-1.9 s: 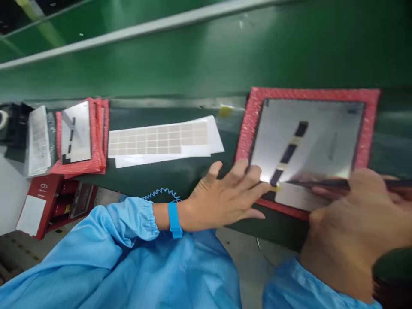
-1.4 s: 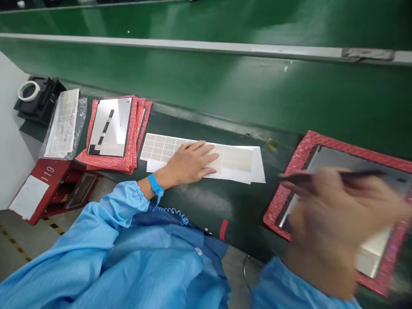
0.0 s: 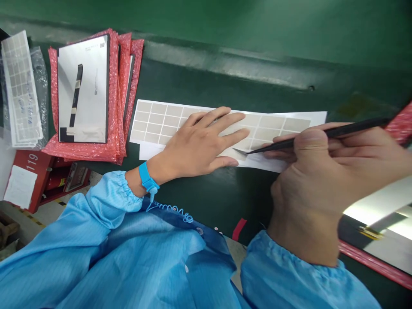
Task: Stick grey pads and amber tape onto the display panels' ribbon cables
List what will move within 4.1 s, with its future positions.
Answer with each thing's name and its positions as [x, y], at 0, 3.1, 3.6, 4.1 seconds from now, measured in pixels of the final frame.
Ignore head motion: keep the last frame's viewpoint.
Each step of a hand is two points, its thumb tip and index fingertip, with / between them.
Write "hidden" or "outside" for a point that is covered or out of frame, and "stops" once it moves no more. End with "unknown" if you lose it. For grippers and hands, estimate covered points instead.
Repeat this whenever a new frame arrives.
black tweezers: [319, 136] hidden hidden outside
grey adhesive pad: [242, 150] outside outside [398, 227]
left hand: [233, 160]/[246, 136] [410, 227]/outside [402, 233]/outside [370, 264]/outside

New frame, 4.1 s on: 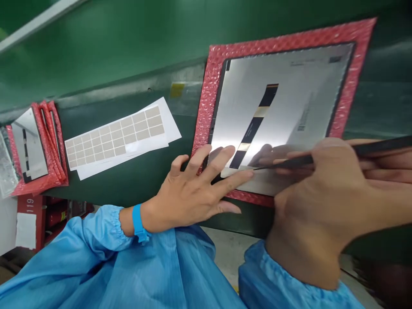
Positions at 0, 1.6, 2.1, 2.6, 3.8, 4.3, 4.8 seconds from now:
black tweezers: [341, 154] hidden hidden hidden [225, 151] [234, 99] [232, 81]
display panel on red bubble wrap: [280, 116] hidden [53, 154] [45, 164] [44, 158] stops
clear film with amber tape strips: [185, 97] [185, 97] [185, 97] [185, 97] [185, 97] [196, 108] [209, 122]

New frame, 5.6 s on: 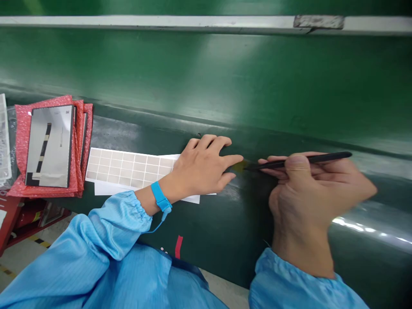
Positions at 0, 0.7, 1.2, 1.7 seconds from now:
black tweezers: [299, 160] [295, 159] [349, 164] [347, 161]
clear film with amber tape strips: [237, 174] [237, 174] [234, 168] [251, 173]
small amber tape strip: hidden [243, 166] [280, 167] hidden
left hand: [230, 171]/[238, 161] [230, 172]/[239, 162] [225, 169]/[233, 160] [253, 232]/[244, 220]
right hand: [289, 156]/[292, 159] [283, 154]/[285, 158] [343, 157]/[340, 160] [358, 146]/[339, 157]

